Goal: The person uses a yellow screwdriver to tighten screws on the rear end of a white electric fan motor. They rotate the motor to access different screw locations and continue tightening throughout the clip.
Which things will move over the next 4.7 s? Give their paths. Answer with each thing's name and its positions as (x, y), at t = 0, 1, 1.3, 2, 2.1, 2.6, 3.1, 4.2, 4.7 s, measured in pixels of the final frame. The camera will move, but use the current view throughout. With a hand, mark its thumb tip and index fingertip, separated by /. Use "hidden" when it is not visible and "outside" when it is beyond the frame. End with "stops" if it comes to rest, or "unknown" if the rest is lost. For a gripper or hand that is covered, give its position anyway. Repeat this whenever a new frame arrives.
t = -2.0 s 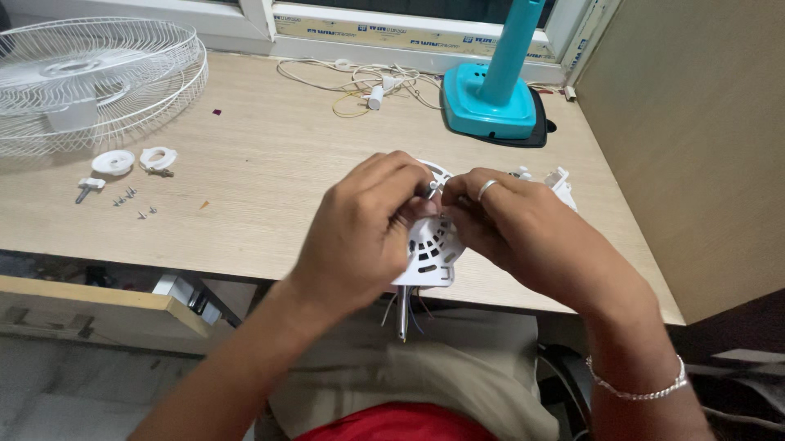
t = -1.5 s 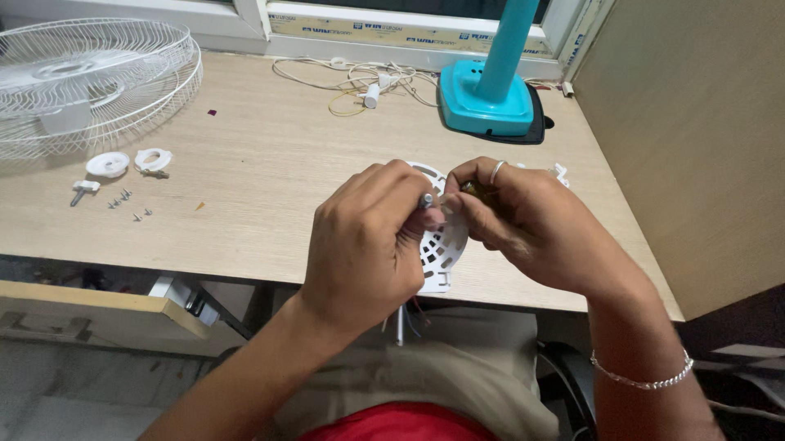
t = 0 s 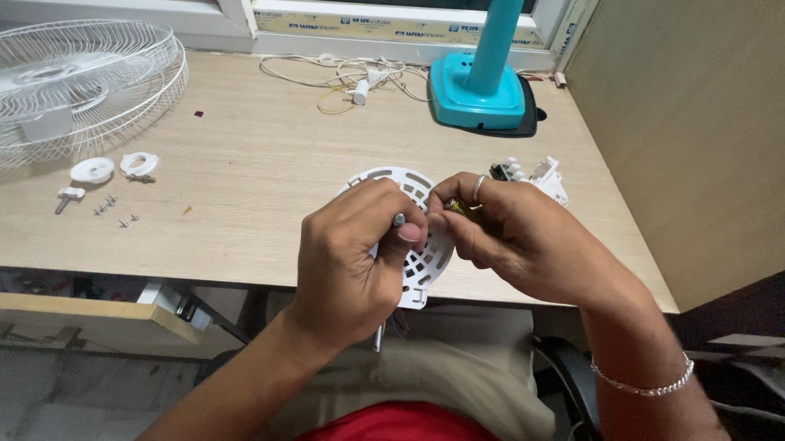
yellow screwdriver: (469, 213) (480, 235) (481, 237) (468, 238) (471, 239) (539, 195) (466, 231) (440, 253) (453, 239)
left hand: (419, 214)/(413, 234) (413, 234)/(410, 244) (411, 235)/(408, 245) (412, 243)/(413, 248) (411, 239)/(413, 247) stops
right hand: (440, 224)/(426, 219) (443, 250)/(442, 235) (444, 251)/(449, 239) (431, 252)/(450, 243) (431, 251)/(446, 238) (506, 213)/(515, 171) (448, 242)/(464, 189) (461, 242)/(426, 226) (443, 246)/(432, 205)

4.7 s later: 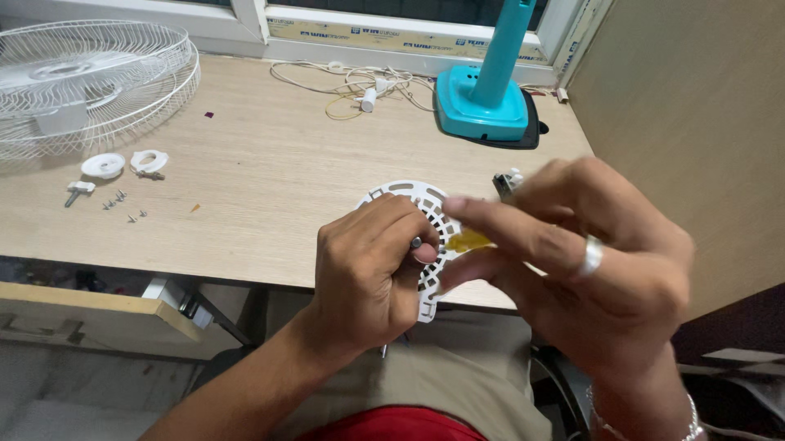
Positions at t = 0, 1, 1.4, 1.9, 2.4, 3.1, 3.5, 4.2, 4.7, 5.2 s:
white electric fan motor: (415, 245) (411, 241) (407, 242) (409, 241) (406, 241) (402, 224) (400, 219) (397, 215) (396, 206) (386, 176)
yellow screwdriver: (469, 241) (463, 237) (459, 242) (463, 233) (461, 239) (601, 158) (649, 93) (495, 194) (499, 183) (461, 191)
left hand: (420, 238)/(419, 246) (413, 233)/(419, 236) (409, 227)/(412, 238) (409, 233)/(412, 238) (405, 233)/(410, 236) (407, 179)/(407, 194) (397, 162)/(403, 170) (380, 182)/(389, 192) (397, 174)/(397, 175) (379, 150)/(379, 157)
right hand: (458, 248)/(451, 208) (446, 257)/(453, 203) (468, 231)/(460, 210) (444, 246)/(454, 188) (434, 252)/(465, 190) (590, 138)/(632, 113) (630, 105)/(614, 97) (487, 204)/(497, 204) (490, 189)/(495, 192) (452, 203)/(444, 197)

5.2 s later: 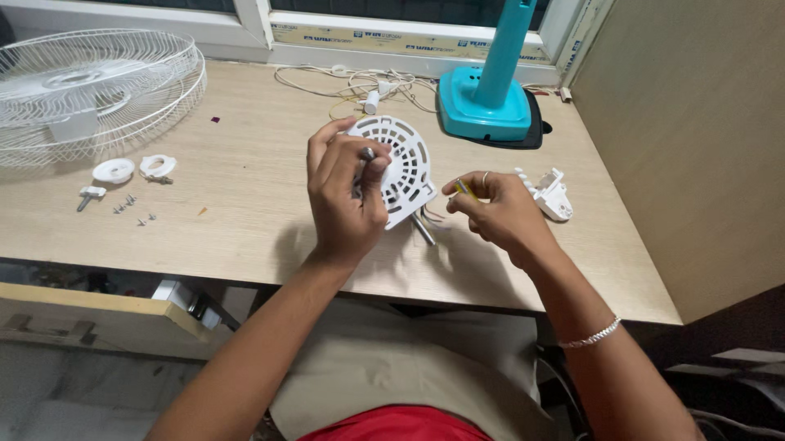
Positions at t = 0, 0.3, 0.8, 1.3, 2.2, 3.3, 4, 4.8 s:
white electric fan motor: (389, 175) (390, 168) (387, 166) (387, 166) (392, 163) (394, 156) (379, 150) (368, 147)
yellow screwdriver: (465, 190) (452, 201) (450, 202) (445, 194) (444, 197) (463, 191) (422, 190) (384, 164)
left hand: (381, 150)/(382, 157) (392, 170)/(392, 167) (408, 217)/(396, 188) (388, 219)/(387, 197) (381, 237)/(382, 122) (388, 197)/(368, 111) (388, 189)/(357, 112) (389, 187)/(355, 112)
right hand: (457, 202)/(448, 196) (440, 201)/(430, 203) (444, 195)/(428, 187) (439, 190)/(425, 182) (437, 190)/(426, 179) (452, 176)/(446, 159) (407, 189)/(399, 165) (392, 159)/(391, 128)

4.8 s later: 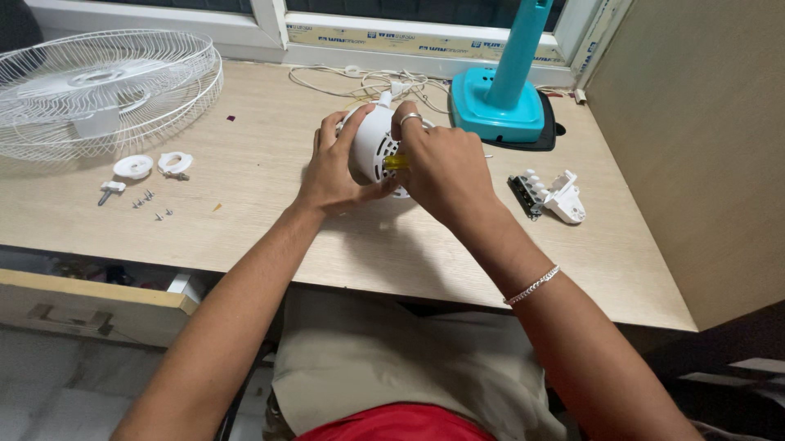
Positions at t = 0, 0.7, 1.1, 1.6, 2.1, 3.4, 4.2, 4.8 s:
white electric fan motor: (380, 145) (382, 147) (379, 148) (391, 158) (388, 154) (387, 166) stops
yellow screwdriver: (396, 162) (410, 143) (406, 154) (448, 236) (421, 245) (417, 236) (422, 233) (429, 235)
left hand: (401, 184)/(369, 110) (398, 193)/(372, 113) (395, 197)/(374, 115) (393, 209)/(380, 122) (384, 217)/(370, 121) (391, 228)/(363, 130) stops
right hand: (404, 156)/(404, 125) (401, 163)/(414, 111) (395, 171)/(405, 131) (416, 241)/(454, 222) (406, 256)/(422, 240) (414, 252)/(415, 224) (412, 245)/(429, 224) (417, 239)/(434, 230)

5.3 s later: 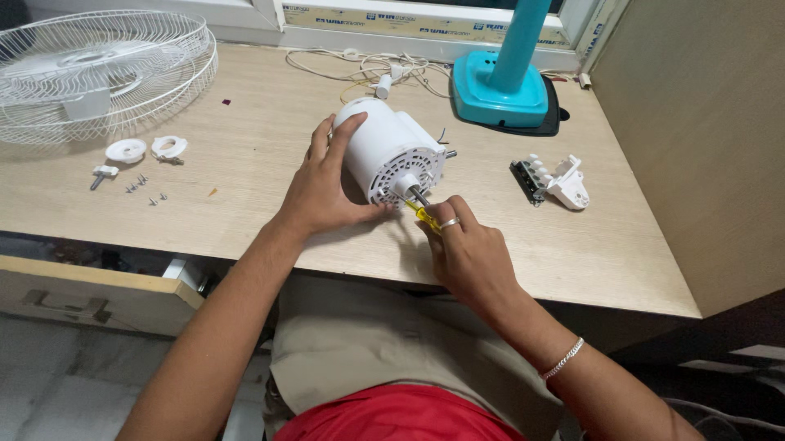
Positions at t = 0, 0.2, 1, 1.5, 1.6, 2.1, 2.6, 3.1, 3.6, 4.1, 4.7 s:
right hand: (424, 229)/(435, 213) (425, 228)/(423, 206) (425, 220)/(426, 210) (426, 223)/(428, 206) (424, 223)/(430, 204) (424, 225)/(429, 209) (413, 225)/(428, 220) (418, 224)/(425, 207) (424, 212)/(429, 218) (416, 228)/(441, 203) (434, 223)/(422, 200)

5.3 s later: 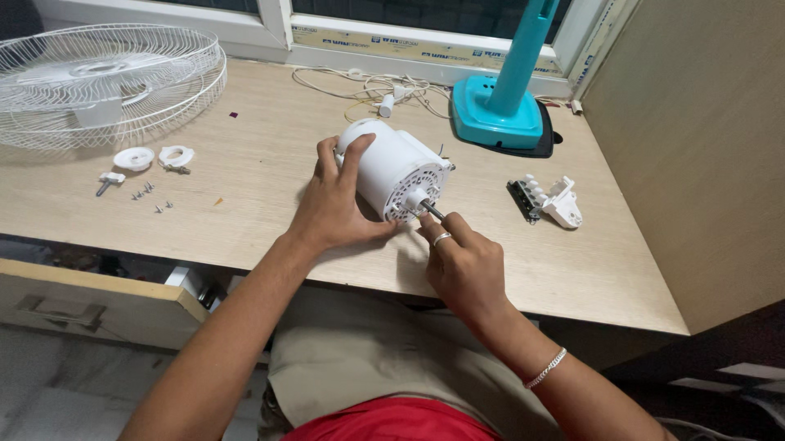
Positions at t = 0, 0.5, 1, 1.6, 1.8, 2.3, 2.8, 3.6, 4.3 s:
yellow screwdriver: (424, 224) (439, 223) (454, 221) (436, 217) (436, 217) (437, 219) (439, 221) (404, 197) (452, 179)
left hand: (397, 226)/(369, 136) (397, 228)/(370, 137) (392, 227)/(371, 135) (383, 232)/(367, 139) stops
right hand: (432, 235)/(423, 215) (423, 232)/(420, 217) (441, 223)/(446, 209) (437, 226)/(435, 205) (436, 227)/(434, 204) (435, 228)/(434, 206) (431, 227)/(435, 211) (404, 207)/(412, 195) (441, 192)/(442, 173)

